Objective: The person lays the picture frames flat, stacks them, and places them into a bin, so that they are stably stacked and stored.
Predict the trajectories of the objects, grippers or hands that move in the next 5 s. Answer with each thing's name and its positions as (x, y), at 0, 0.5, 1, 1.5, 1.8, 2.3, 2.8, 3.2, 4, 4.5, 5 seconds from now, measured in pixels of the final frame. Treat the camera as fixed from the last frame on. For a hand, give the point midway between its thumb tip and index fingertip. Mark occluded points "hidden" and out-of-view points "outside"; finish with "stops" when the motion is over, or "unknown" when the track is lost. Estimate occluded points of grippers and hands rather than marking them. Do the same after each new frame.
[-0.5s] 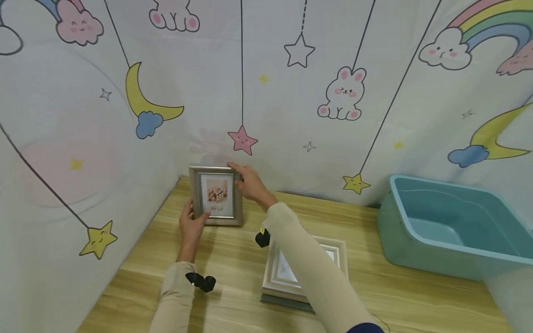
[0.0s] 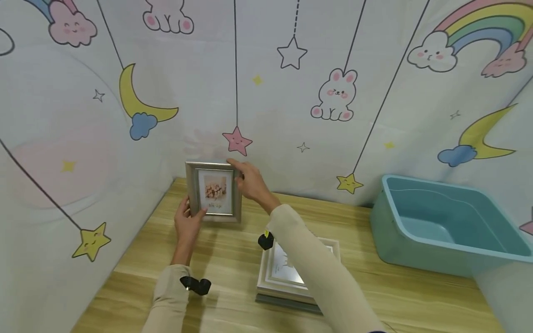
silver picture frame with flower photo: (215, 191) (222, 178) (236, 188) (259, 197) (272, 197) (277, 197) (278, 204) (275, 210) (281, 229) (281, 235) (291, 236)
left hand: (195, 201) (199, 187) (209, 193) (221, 199) (212, 200) (222, 204) (231, 213) (227, 210) (232, 218) (233, 222) (250, 215)
right hand: (229, 168) (242, 156) (260, 169) (290, 188) (308, 191) (316, 194) (319, 206) (316, 215) (306, 222) (305, 230) (313, 241)

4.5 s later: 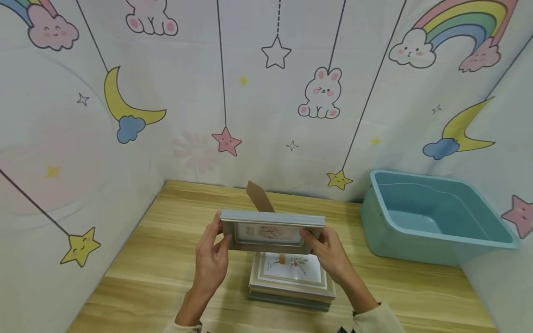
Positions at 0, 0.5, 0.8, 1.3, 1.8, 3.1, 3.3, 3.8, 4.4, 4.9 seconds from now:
silver picture frame with flower photo: (271, 232) (280, 233) (285, 241) (293, 253) (295, 252) (291, 242) stops
left hand: (223, 221) (239, 214) (247, 213) (249, 227) (256, 237) (242, 232) (241, 230) (242, 224) (241, 215) (246, 224)
right hand: (294, 227) (302, 237) (306, 243) (313, 249) (318, 251) (331, 249) (331, 245) (326, 242) (324, 235) (327, 237)

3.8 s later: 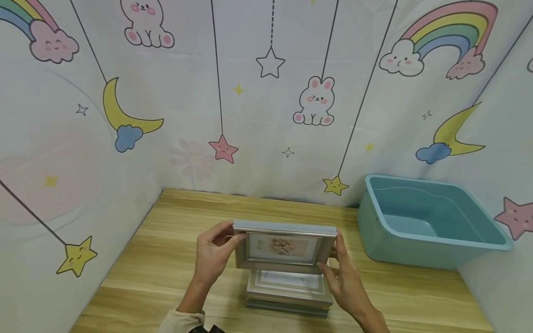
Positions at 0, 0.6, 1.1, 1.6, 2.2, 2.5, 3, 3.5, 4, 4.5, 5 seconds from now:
silver picture frame with flower photo: (284, 246) (283, 245) (285, 247) (288, 256) (294, 255) (293, 256) (292, 259) stops
left hand: (239, 229) (238, 221) (243, 229) (245, 241) (254, 238) (257, 239) (256, 244) (256, 246) (256, 245) (277, 247) (277, 251)
right hand: (322, 246) (320, 240) (323, 242) (324, 247) (327, 246) (324, 248) (321, 253) (321, 255) (326, 253) (380, 232) (414, 230)

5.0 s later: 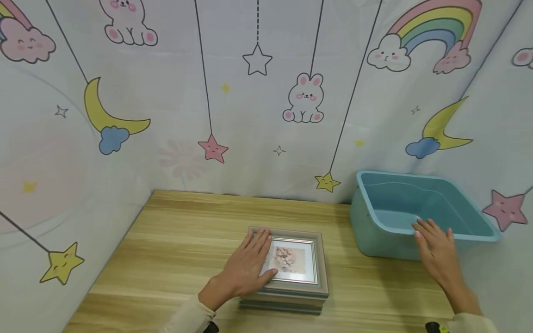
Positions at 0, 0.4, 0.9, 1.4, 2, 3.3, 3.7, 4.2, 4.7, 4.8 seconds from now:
blue plastic bin: (420, 216) (411, 213) (369, 208) (340, 205) (335, 205) (282, 199) stops
right hand: (405, 226) (394, 225) (348, 221) (329, 209) (382, 203) (327, 203) (340, 213) (314, 254) (311, 258) (311, 259)

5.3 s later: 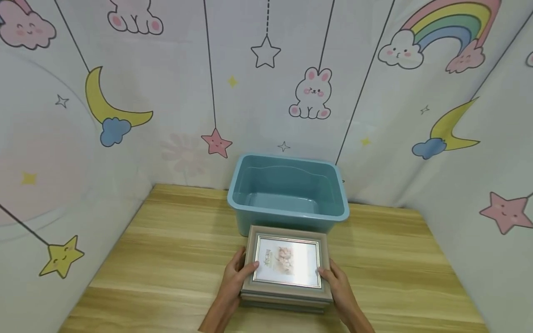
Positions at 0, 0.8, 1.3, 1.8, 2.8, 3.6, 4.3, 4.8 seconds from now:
silver picture frame with flower photo: (287, 261) (287, 264) (289, 264) (290, 265) (290, 273) (289, 274) (294, 265) (301, 231)
stack of picture frames: (284, 304) (284, 304) (286, 304) (287, 306) (290, 316) (289, 322) (292, 318) (297, 289)
left hand: (247, 252) (245, 244) (250, 243) (253, 247) (250, 254) (249, 259) (248, 246) (250, 213)
right hand: (314, 257) (324, 251) unknown

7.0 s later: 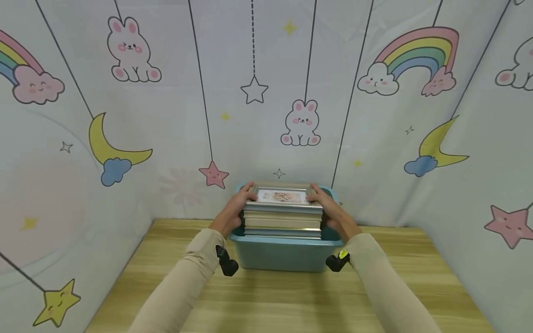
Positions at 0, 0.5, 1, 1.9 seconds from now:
silver picture frame with flower photo: (282, 196) (286, 201) (285, 204) (281, 225)

